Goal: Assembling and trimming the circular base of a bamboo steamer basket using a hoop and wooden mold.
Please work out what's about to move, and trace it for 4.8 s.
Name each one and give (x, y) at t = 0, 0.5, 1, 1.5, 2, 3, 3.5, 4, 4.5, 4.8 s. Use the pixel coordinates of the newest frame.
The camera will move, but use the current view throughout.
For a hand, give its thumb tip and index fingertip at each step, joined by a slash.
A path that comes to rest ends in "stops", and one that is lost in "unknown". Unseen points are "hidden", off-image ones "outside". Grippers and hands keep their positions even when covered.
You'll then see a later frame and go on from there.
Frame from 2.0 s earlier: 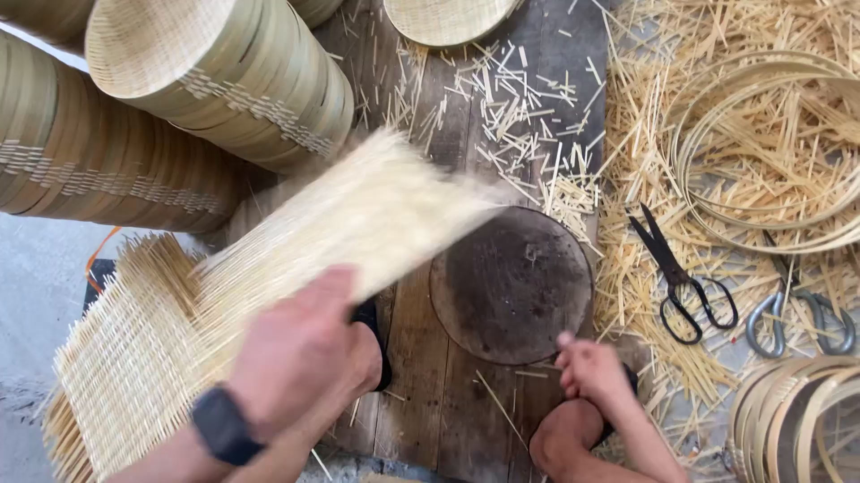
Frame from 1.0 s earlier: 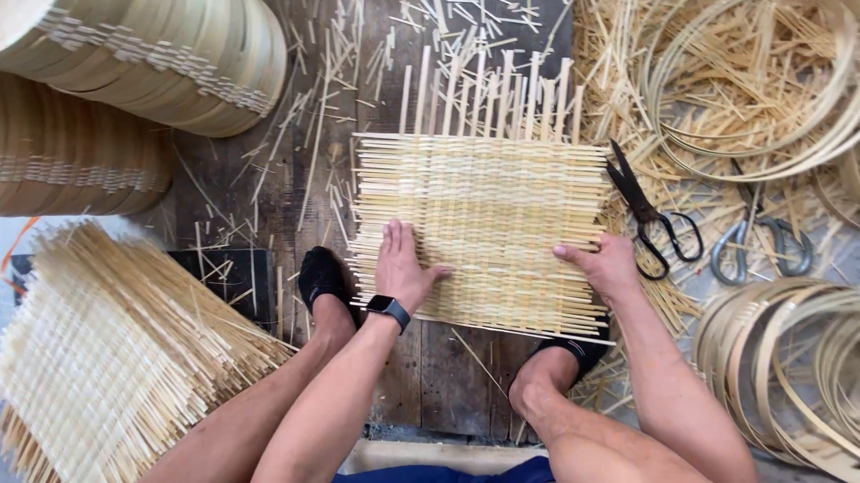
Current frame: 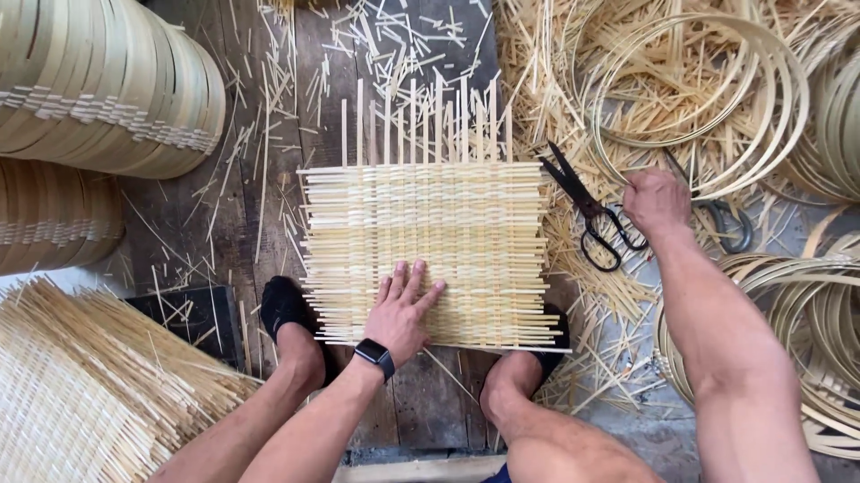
woven bamboo mat: (425, 252) (432, 278) stops
bamboo hoop: (692, 107) (640, 119) (487, 295) (431, 184) (445, 289) (427, 215) (447, 250) stops
left hand: (425, 338)/(444, 280) (447, 294)/(416, 225) (326, 227)/(334, 278) (295, 237)/(320, 267) (290, 207)/(299, 241) (300, 241)/(327, 236) (365, 262)/(356, 249) (361, 264)/(356, 255) (364, 267)/(357, 260) (365, 267)/(360, 262)
right hand: (634, 186)/(628, 186) (710, 198)/(694, 176) (601, 147)/(620, 201) (637, 180)/(609, 152) (542, 235)/(525, 207) (544, 218)/(544, 189) (534, 250)/(538, 232) (534, 249)/(541, 240) (538, 257)/(547, 245) (541, 254)/(550, 244)

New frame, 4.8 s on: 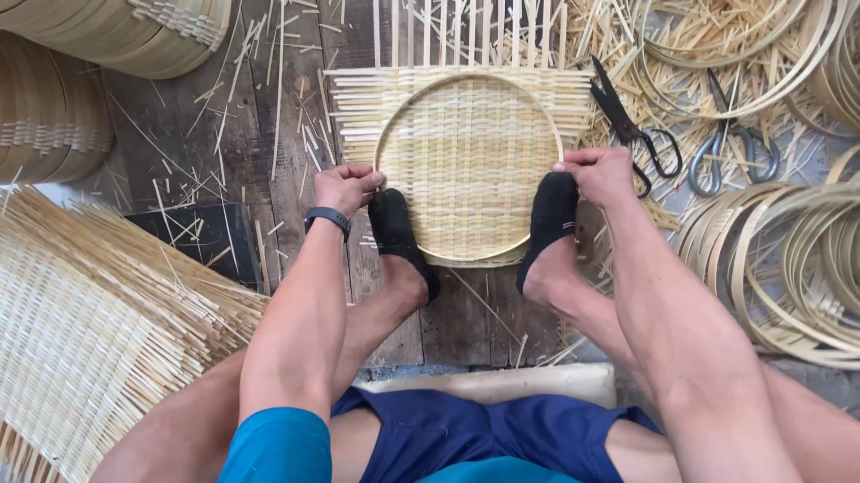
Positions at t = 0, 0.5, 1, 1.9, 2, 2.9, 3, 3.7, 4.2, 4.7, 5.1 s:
woven bamboo mat: (466, 164) (480, 135) (482, 124) (479, 150) (480, 152) (473, 165) (476, 161) (464, 161) (481, 99) (468, 163) (477, 131)
bamboo hoop: (468, 166) (485, 146) (487, 141) (479, 157) (480, 159) (476, 168) (478, 169) (462, 162) (478, 119) (467, 168) (474, 139)
round wooden mold: hidden hidden hidden hidden hidden hidden hidden hidden (481, 115) (467, 165) (475, 137)
black scissors: (628, 130) (628, 130) (628, 130) (628, 130) (628, 130) (628, 130) (628, 130) (628, 130) (628, 130) (628, 130) (603, 125)
left hand: (379, 175)/(372, 172) (478, 73)/(477, 43) (474, 57)/(475, 56) (476, 52)/(467, 76) (476, 53)/(465, 76) (408, 88)/(404, 117) (381, 95)/(383, 116) (367, 137)/(366, 148) (330, 78)/(371, 74) (379, 150)/(383, 154) (474, 91)/(415, 82)
right hand: (559, 166)/(567, 157) (441, 242)/(446, 180) (477, 96)/(482, 74) (534, 68)/(534, 118) (536, 66)/(536, 112) (455, 66)/(464, 65) (517, 40)/(516, 35) (551, 160)/(554, 162) (624, 72)/(586, 77) (557, 145)/(554, 175) (604, 174)/(631, 142)

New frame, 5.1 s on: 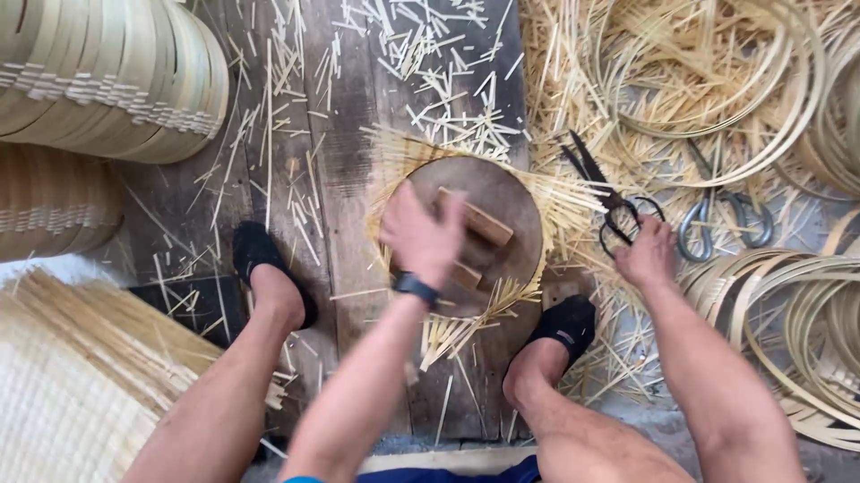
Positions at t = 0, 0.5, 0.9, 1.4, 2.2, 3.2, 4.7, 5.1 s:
woven bamboo mat: (464, 235) (445, 239) (448, 233) (465, 234) (469, 248) (463, 251) (456, 252) (455, 251)
bamboo hoop: (464, 237) (445, 239) (448, 233) (465, 234) (469, 248) (463, 251) (456, 252) (455, 252)
round wooden mold: (465, 236) (447, 238) (450, 232) (465, 234) (469, 247) (463, 251) (456, 252) (455, 252)
black scissors: (613, 200) (623, 251) (602, 271) (582, 220) (559, 205) (544, 204) (539, 204) (534, 203)
left hand: (460, 194)/(404, 183) (481, 244)/(401, 200) (484, 237)/(408, 190) (500, 241)/(420, 196) (494, 274)/(450, 192) (465, 300)/(485, 209) (502, 242)/(431, 225) (501, 264)/(441, 221)
right hand: (617, 249)/(645, 216) (610, 271)/(648, 286) (593, 296)/(618, 292) (601, 236)/(621, 249) (576, 232)/(596, 214) (565, 220)/(584, 221) (554, 224)/(575, 204) (556, 231)/(580, 198)

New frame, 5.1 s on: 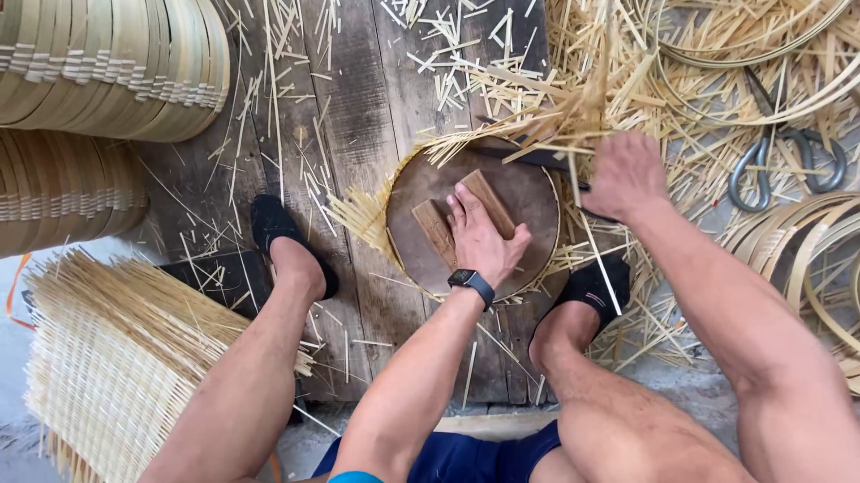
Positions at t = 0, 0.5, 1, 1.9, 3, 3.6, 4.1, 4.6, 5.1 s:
bamboo hoop: (473, 219) (475, 219) (477, 218) (472, 219) (471, 219) (473, 222) (472, 224) (475, 229) (482, 242)
round wooden mold: (473, 219) (475, 219) (477, 218) (472, 219) (471, 219) (473, 222) (472, 224) (475, 229) (482, 242)
black scissors: (558, 161) (564, 159) (575, 159) (589, 167) (585, 167) (592, 169) (582, 170) (579, 160) (570, 172)
left hand: (523, 229)/(457, 186) (512, 257)/(477, 185) (503, 265)/(499, 192) (469, 267)/(506, 225) (517, 203)/(424, 187) (523, 240)/(454, 174) (514, 264)/(473, 177) (506, 280)/(491, 190) (471, 299)/(525, 233)
right hand: (584, 191)/(612, 153) (616, 164)/(623, 163) (605, 194)/(637, 174) (626, 198)/(647, 187) (616, 187)/(640, 191) (624, 190)/(660, 177) (618, 182)/(633, 184) (606, 186)/(631, 188) (601, 180)/(625, 180)

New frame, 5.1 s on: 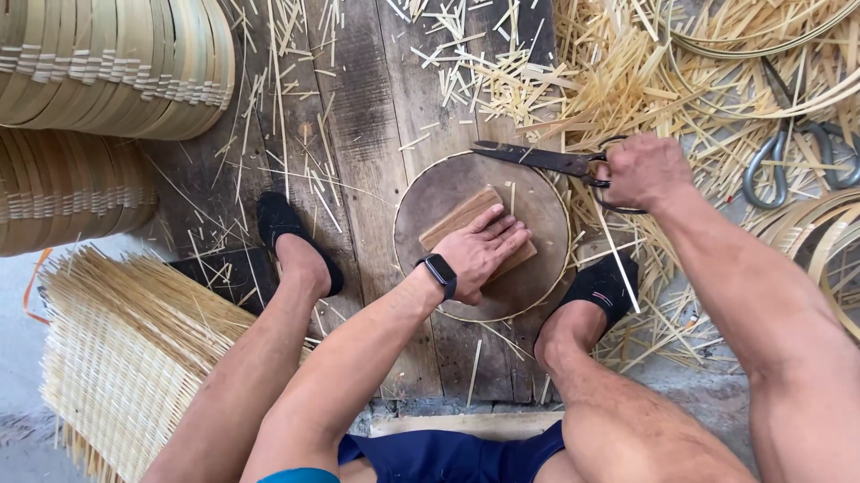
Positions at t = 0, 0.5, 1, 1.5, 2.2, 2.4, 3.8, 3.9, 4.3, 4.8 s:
woven bamboo mat: hidden hidden hidden hidden hidden hidden (448, 173) (457, 167) (467, 155) (401, 188)
bamboo hoop: (482, 236) (487, 234) (486, 235) (477, 236) (479, 238) (483, 222) (455, 178) (465, 173) (470, 150) (401, 188)
round wooden mold: (482, 236) (487, 234) (487, 234) (477, 236) (478, 239) (482, 222) (470, 188) (478, 183) (505, 189) (547, 258)
black scissors: (571, 165) (668, 128) (662, 134) stops
left hand: (471, 293)/(525, 227) (487, 134)/(482, 127) (523, 156)/(506, 153) (402, 201)/(400, 203) (403, 260)/(402, 267) (403, 237)/(403, 246) (427, 255)/(400, 203) (429, 249)/(405, 198) (414, 195)/(405, 157) (385, 256)/(392, 250)
right hand: (603, 172)/(628, 173) (658, 182)/(696, 156) (560, 216)/(567, 220) (559, 238)/(565, 237) (562, 240)/(568, 242) (565, 229)/(569, 233) (454, 225)/(474, 190) (455, 235)/(470, 195) (508, 232)/(514, 200) (600, 285)/(575, 249)

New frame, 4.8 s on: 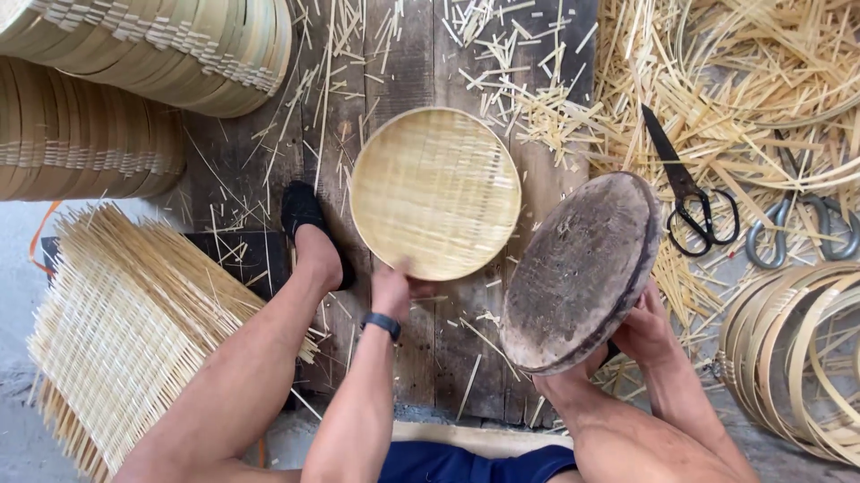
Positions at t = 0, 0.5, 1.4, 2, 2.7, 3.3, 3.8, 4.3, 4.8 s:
woven bamboo mat: (434, 193) outside hidden hidden hidden hidden hidden hidden hidden
bamboo hoop: (434, 193) outside hidden hidden hidden hidden hidden hidden hidden
round wooden mold: (580, 272) (589, 283) (475, 225) stops
woven bamboo mat: (114, 338) (114, 338) (92, 361) (94, 403) (113, 417) (108, 404) (93, 406) (82, 417) (118, 255)
left hand: (405, 257)/(411, 252) (412, 84)/(425, 91) (184, 319)/(145, 348) (230, 308)/(130, 336) (251, 385)/(177, 381) (185, 354)/(154, 359) (168, 377)/(138, 372) (69, 424)/(78, 422) (237, 364)/(154, 333)
right hand: (619, 309)/(597, 273) (635, 311)/(613, 274) (512, 306)/(502, 317) (522, 300)/(521, 312) (529, 295)/(526, 297) (526, 293)/(523, 295) (521, 294)/(519, 296) (523, 294)/(519, 296) (590, 255)/(571, 269)

